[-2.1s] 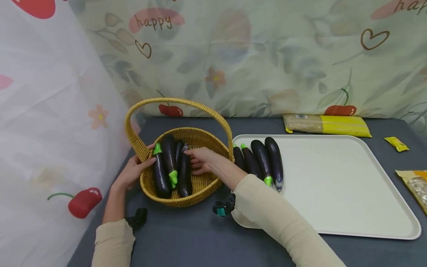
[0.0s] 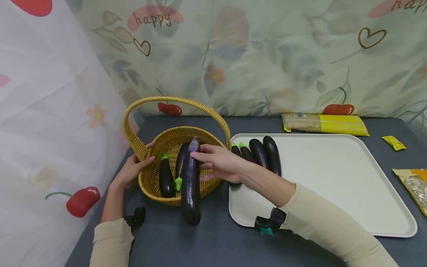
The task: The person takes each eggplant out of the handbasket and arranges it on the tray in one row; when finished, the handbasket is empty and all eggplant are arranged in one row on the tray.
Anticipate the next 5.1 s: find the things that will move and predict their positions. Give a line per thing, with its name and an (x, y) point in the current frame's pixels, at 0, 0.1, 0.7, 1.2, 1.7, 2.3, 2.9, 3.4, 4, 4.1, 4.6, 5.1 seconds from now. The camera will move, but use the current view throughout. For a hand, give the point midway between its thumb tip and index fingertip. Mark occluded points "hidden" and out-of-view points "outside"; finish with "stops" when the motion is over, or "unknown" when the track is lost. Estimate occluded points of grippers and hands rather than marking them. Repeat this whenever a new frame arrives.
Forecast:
long eggplant with purple stem: (191, 184) (196, 185) (233, 194) (268, 188) (290, 170) (290, 164) (288, 162) stops
right hand: (194, 152) (198, 153) (227, 164) (259, 160) (283, 146) (284, 147) (282, 148) (283, 149) (283, 150) (284, 149) (292, 130) (264, 140)

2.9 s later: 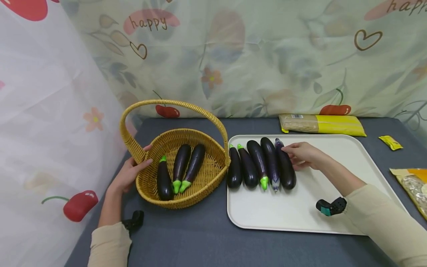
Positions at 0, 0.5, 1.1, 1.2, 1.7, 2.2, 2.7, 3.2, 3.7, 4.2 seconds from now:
right hand: (280, 149) (280, 151) (281, 151) (281, 151) (289, 132) (261, 143) (226, 159) (206, 161) (198, 153) (199, 149)

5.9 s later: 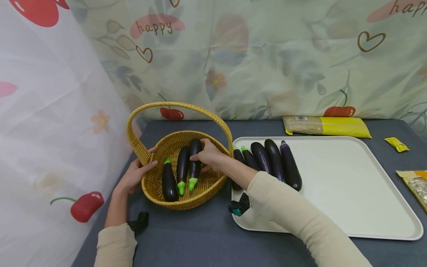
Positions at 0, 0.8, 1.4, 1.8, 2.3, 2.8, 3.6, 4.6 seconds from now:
dark eggplant with green stem: (195, 162) (193, 171) (224, 183) (257, 182) (289, 157) (301, 155) (301, 162) (301, 162)
right hand: (196, 148) (193, 155) (219, 166) (250, 165) (287, 143) (300, 143) (299, 150) (303, 138)

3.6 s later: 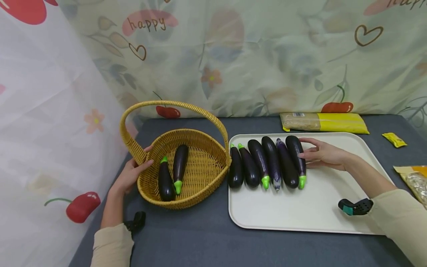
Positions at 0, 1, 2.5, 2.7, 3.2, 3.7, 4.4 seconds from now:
right hand: (296, 147) (300, 135) (216, 168) (208, 169) (194, 163) (190, 158) (185, 155)

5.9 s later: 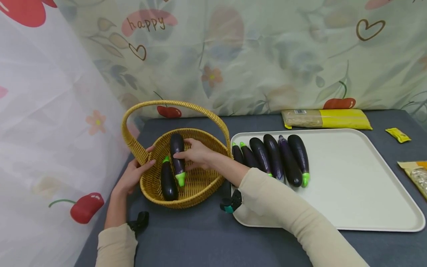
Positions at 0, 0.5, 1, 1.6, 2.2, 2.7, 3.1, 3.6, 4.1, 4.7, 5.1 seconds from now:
dark eggplant with green stem: (178, 157) (182, 159) (201, 175) (232, 191) (270, 186) (293, 173) (314, 160) (325, 157) (317, 156) (318, 158) (318, 160)
right hand: (180, 147) (185, 148) (202, 161) (228, 177) (265, 172) (288, 161) (310, 149) (322, 146) (316, 144) (312, 147) (313, 147)

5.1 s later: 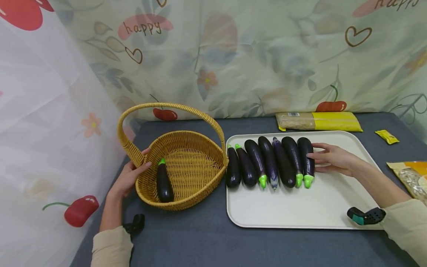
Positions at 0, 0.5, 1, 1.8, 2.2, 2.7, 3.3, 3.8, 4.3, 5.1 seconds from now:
short eggplant with green stem: (164, 182) (164, 182) (164, 182) (164, 182) (164, 182) (164, 182) (164, 182) (160, 182) (159, 180) (161, 173)
right hand: (306, 149) (316, 139) (297, 135) (240, 154) (211, 164) (186, 164) (174, 166) (164, 177) (156, 183) (162, 168)

